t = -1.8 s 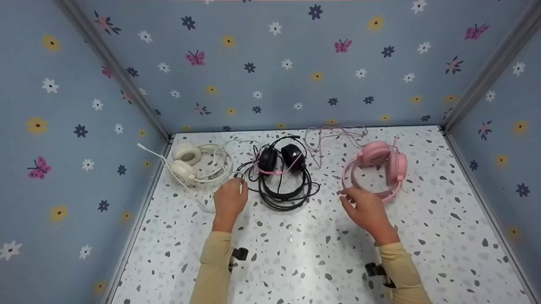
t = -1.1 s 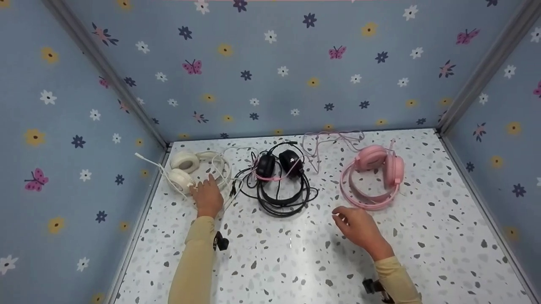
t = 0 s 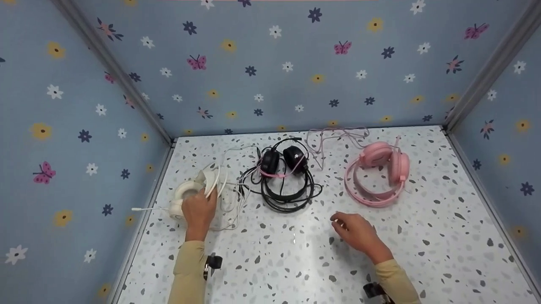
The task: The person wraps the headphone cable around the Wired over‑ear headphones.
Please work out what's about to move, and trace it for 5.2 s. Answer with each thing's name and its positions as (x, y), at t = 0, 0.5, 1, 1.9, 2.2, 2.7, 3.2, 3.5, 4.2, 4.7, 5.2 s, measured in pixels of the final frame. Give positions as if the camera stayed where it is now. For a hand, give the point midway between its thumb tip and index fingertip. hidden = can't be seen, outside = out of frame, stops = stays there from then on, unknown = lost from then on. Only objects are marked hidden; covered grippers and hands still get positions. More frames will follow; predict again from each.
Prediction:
white over-ear headphones: (196, 193) (226, 184) (281, 198) (303, 210) (304, 200) (325, 177) (349, 166) (359, 137) (340, 179) (369, 160) (376, 148)
left hand: (205, 192) (220, 189) (267, 201) (285, 204) (257, 178) (282, 186) (294, 172) (320, 191) (319, 186) (287, 182) (299, 201)
right hand: (324, 219) (318, 212) (295, 202) (315, 206) (338, 193) (370, 171) (399, 158) (403, 149) (364, 168) (411, 161) (419, 156)

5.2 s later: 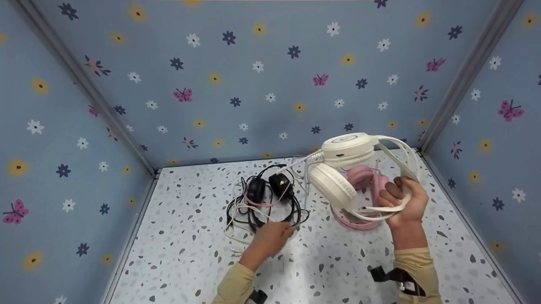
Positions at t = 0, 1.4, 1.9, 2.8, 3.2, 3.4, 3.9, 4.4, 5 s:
white over-ear headphones: (357, 173) (339, 204) (340, 205) (340, 214) (351, 217) (339, 227) (334, 183) (324, 203) (318, 243)
left hand: (287, 228) (264, 216) (283, 223) (282, 195) (264, 202) (266, 197) (320, 212) (305, 235) (289, 207)
right hand: (397, 179) (374, 199) (377, 197) (375, 203) (381, 205) (368, 206) (368, 197) (359, 196) (342, 212)

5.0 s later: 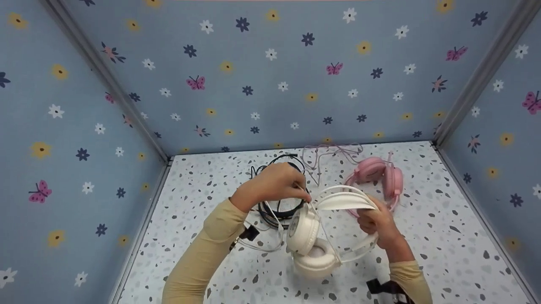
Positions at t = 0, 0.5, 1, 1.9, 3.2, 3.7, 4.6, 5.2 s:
white over-ear headphones: (326, 232) (334, 230) (347, 192) (335, 204) (331, 221) (370, 169) (422, 120) (429, 125)
left hand: (299, 196) (300, 188) (311, 221) (298, 226) (309, 181) (296, 218) (223, 223) (185, 196)
right hand: (351, 203) (369, 206) (389, 191) (369, 197) (365, 197) (412, 171) (471, 138) unknown

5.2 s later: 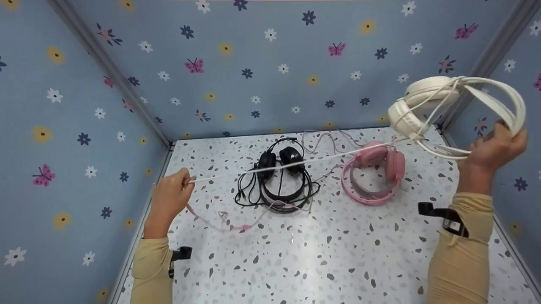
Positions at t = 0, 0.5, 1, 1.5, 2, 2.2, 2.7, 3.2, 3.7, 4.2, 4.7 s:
white over-ear headphones: (431, 106) (437, 110) (397, 169) (353, 231) (361, 164) (366, 129) (346, 136) (329, 185) (332, 172) (331, 184) (321, 181)
left hand: (184, 179) (175, 182) (157, 110) (213, 93) (269, 165) (282, 181) (297, 197) (293, 160) (294, 158) (308, 182) (307, 194)

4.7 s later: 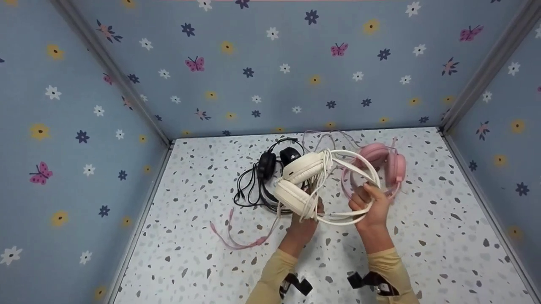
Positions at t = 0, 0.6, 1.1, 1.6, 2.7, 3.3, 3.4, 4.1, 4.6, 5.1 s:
white over-ear headphones: (321, 184) (310, 199) (278, 197) (213, 170) (199, 175) stops
left hand: (307, 197) (286, 207) (259, 207) (199, 176) (188, 174) (203, 188) (205, 190) (260, 243) (288, 254) (294, 261)
right hand: (361, 185) (346, 206) (325, 208) (335, 222) (343, 234) (340, 237) (341, 238) (336, 241) (325, 243) (308, 218)

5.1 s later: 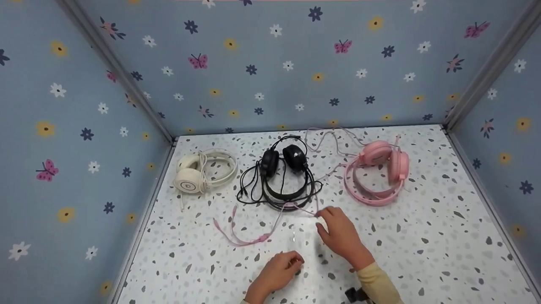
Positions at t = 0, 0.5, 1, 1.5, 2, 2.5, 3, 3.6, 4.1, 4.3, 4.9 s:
black over-ear headphones: (285, 173) (285, 173) (285, 173) (284, 175) (290, 175) (295, 173) (307, 181) (329, 180) (339, 191) (343, 194) (348, 179)
left hand: (297, 258) (304, 262) (304, 263) (303, 265) (304, 266) (303, 266) (304, 264) (289, 241) (267, 203) (274, 197) (307, 211)
right hand: (311, 216) (295, 185) (288, 194) (288, 192) (283, 189) (289, 186) (315, 174) (355, 167) (380, 174) (386, 179) (389, 179)

